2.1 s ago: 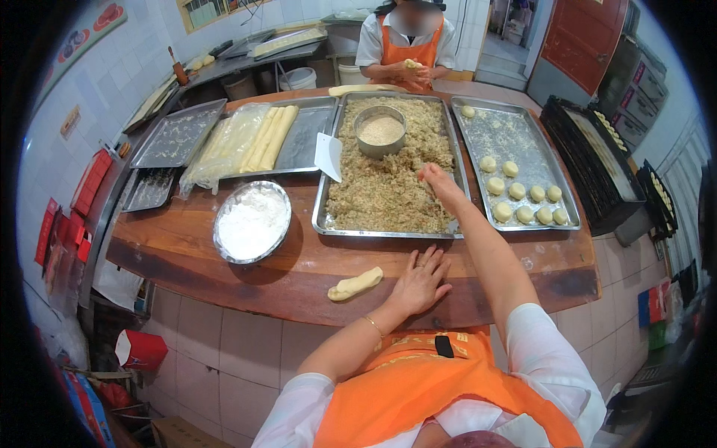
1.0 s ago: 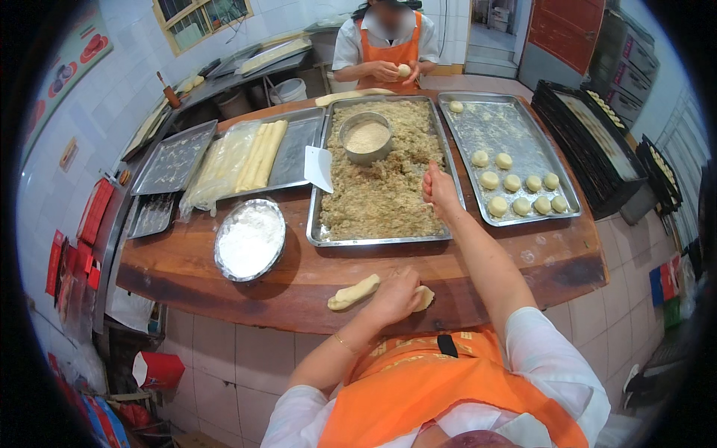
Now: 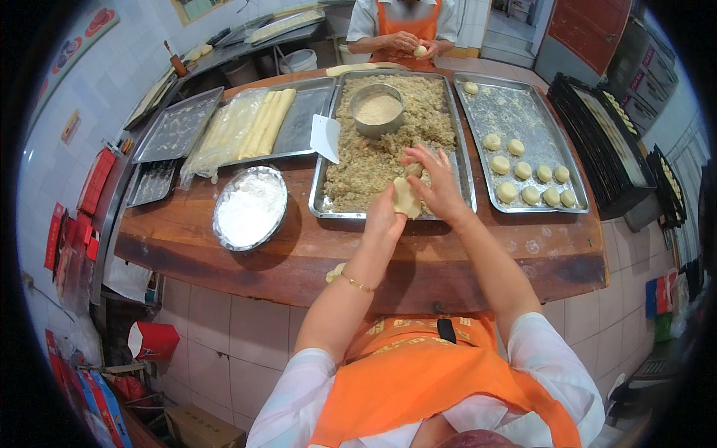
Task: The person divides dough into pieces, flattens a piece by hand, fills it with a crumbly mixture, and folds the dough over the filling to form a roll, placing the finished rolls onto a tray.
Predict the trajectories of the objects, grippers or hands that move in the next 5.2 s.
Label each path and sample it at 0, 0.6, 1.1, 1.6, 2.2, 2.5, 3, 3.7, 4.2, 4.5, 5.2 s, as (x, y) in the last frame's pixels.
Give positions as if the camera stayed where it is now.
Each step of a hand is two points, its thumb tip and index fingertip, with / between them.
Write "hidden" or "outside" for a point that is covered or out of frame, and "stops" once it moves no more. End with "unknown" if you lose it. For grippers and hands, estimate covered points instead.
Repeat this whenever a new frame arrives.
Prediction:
dough wrapper shaped into a round bun: (406, 197) (392, 186) (384, 192) (384, 205) (413, 217) (407, 210) (414, 214) (406, 227) (418, 227) (427, 225) (436, 235)
lump of crumbly filling: (413, 170) (401, 180) (390, 189) (384, 203) (397, 210) (407, 216) hidden hidden hidden hidden hidden
left hand: (387, 181)/(399, 178) (394, 182)/(400, 179) (367, 171)/(391, 160) (365, 188)/(377, 186) (390, 189)/(406, 197) (393, 190)/(411, 187) (392, 190)/(415, 196) (389, 204)/(406, 209) (396, 211)/(420, 204) (409, 214)/(426, 204) (420, 223)/(437, 218)
right hand: (409, 178)/(406, 154) (399, 201)/(401, 185) (396, 187)/(397, 175) (427, 216)/(431, 184) (406, 214)/(401, 188) (411, 203)/(407, 173) (420, 209)/(407, 183) (409, 221)/(397, 199) (407, 255)/(399, 203) (408, 243)/(405, 209) (429, 231)/(416, 217)

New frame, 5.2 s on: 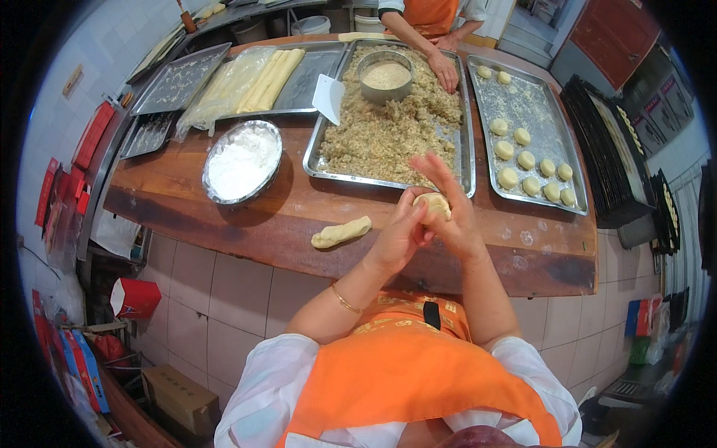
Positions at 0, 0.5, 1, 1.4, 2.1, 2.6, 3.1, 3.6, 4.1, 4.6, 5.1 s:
dough wrapper shaped into a round bun: (432, 206) (435, 213) (438, 216) (436, 219) (436, 220) (436, 218) (422, 210) (417, 201) (428, 227) (413, 249) hidden
tiny dough scrap: hidden hidden hidden hidden hidden hidden (451, 198) (455, 204) (460, 211) (463, 218) (446, 228)
left hand: (417, 191)/(435, 190) (417, 193)/(441, 202) (422, 204)/(442, 205) (429, 210)/(445, 203) (434, 213)/(446, 201) (431, 210)/(440, 207) (406, 195)/(423, 190) (401, 189)/(420, 186) (426, 206)/(433, 211) (422, 257)/(422, 231) (446, 236)/(445, 208)
right hand: (426, 199)/(414, 184) (436, 198)/(413, 193) (451, 193)/(416, 188) (454, 197)/(414, 198) (455, 195)/(414, 200) (451, 193)/(416, 194) (439, 202)/(446, 197) (436, 203)/(437, 196) (437, 229)/(437, 217) (451, 224)/(454, 218) (483, 246)/(484, 234)

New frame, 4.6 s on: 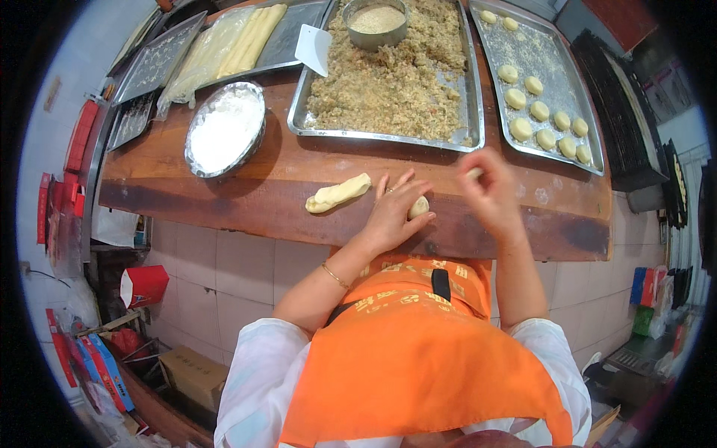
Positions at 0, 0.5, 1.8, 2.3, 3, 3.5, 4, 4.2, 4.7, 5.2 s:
dough wrapper shaped into a round bun: (418, 207) hidden (401, 196) (435, 177) (551, 102) (555, 97) stops
pale dough piece: (338, 193) (338, 193) (338, 193) (338, 193) (338, 193) (342, 194) (345, 194) (344, 196) (339, 192) (356, 193)
tiny dough scrap: (474, 174) (454, 185) stops
left hand: (428, 217)/(427, 188) (454, 193)/(452, 161) (412, 205)/(407, 177) (396, 161)/(426, 164) (361, 168)/(382, 173) (348, 173)/(358, 170) (339, 220)/(327, 187) (343, 209)/(336, 189) (290, 193)/(325, 161) (369, 191)/(360, 184)
right hand: (460, 181)/(463, 174) (495, 205)/(496, 191) (470, 218)/(469, 205) (444, 186)/(447, 150) (552, 107)/(554, 91) (579, 101)/(579, 98) (388, 200)/(383, 181) (356, 194)/(347, 169) (349, 209)/(341, 200) (366, 210)/(362, 189)

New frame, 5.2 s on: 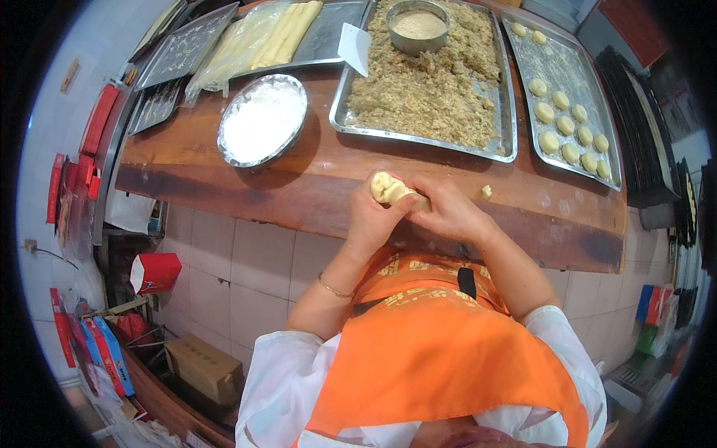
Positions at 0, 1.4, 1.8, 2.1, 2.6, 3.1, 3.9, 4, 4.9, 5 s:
pale dough piece: (399, 194) (415, 210) (412, 209) (413, 207) (416, 219) hidden hidden hidden hidden hidden
left hand: (409, 192)/(401, 185) (409, 204)/(411, 192) (398, 200)/(400, 190) (400, 185)/(406, 171) (446, 197)/(453, 162) (440, 203)/(453, 169) (448, 213)/(449, 176) (448, 213)/(448, 177) (443, 207)/(445, 178) (443, 208)/(445, 178)
right hand: (407, 211)/(402, 190) (462, 202)/(462, 189) (428, 206)/(428, 197) (434, 184)/(428, 174) (482, 166)/(479, 152) (492, 184)/(487, 175) (454, 129)/(464, 116) (453, 126)/(462, 117) (471, 79)/(468, 100) (470, 80)/(469, 102)

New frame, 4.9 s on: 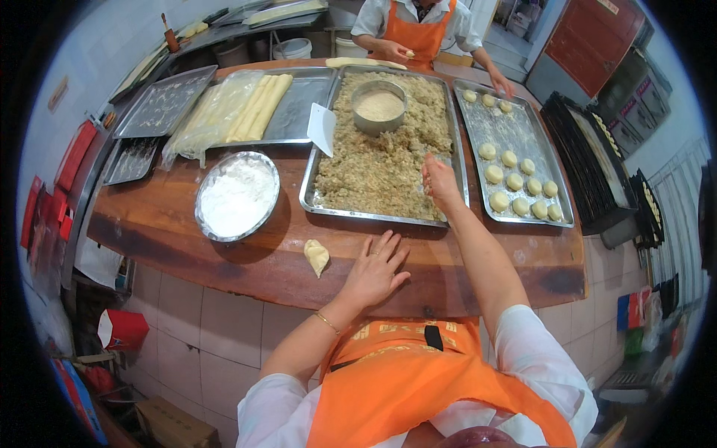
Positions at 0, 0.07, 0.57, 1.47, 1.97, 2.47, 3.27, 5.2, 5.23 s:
pale dough piece: hidden hidden hidden (382, 249) (401, 200) (393, 185) (390, 184) (399, 191) (398, 191)
left hand: (406, 274)/(406, 248) (406, 275)/(406, 248) (399, 280)/(398, 252) (378, 240)/(384, 230) (384, 183)/(394, 179) (395, 181)/(400, 177) (372, 166)/(398, 169) (381, 181)/(399, 179) (381, 181)/(399, 179)
right hand: (426, 153)/(424, 173) (426, 155)/(425, 176) (442, 152)/(424, 150) (448, 151)/(437, 165) (409, 173)/(407, 160) (404, 195)/(405, 181) (397, 193)/(397, 181) (413, 199)/(402, 187) (414, 199)/(404, 187)

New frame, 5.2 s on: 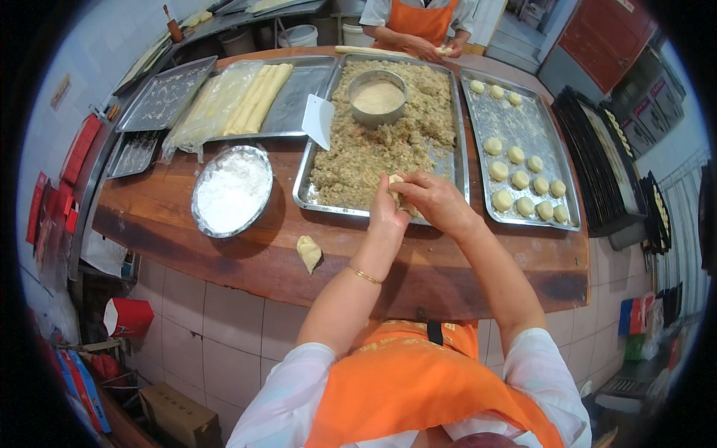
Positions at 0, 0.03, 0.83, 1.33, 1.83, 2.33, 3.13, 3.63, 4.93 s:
pale dough piece: (395, 188) (395, 187) (397, 192) (397, 193) (401, 193) (402, 193) (404, 197) (407, 198) (402, 198)
right hand: (409, 198)/(397, 185) (410, 198)/(399, 185) (408, 202)/(402, 187) (409, 197)/(406, 183) (414, 199)/(410, 185) (407, 196)/(406, 192) (410, 184)/(407, 164) (402, 188)/(396, 174) (400, 201)/(392, 173)

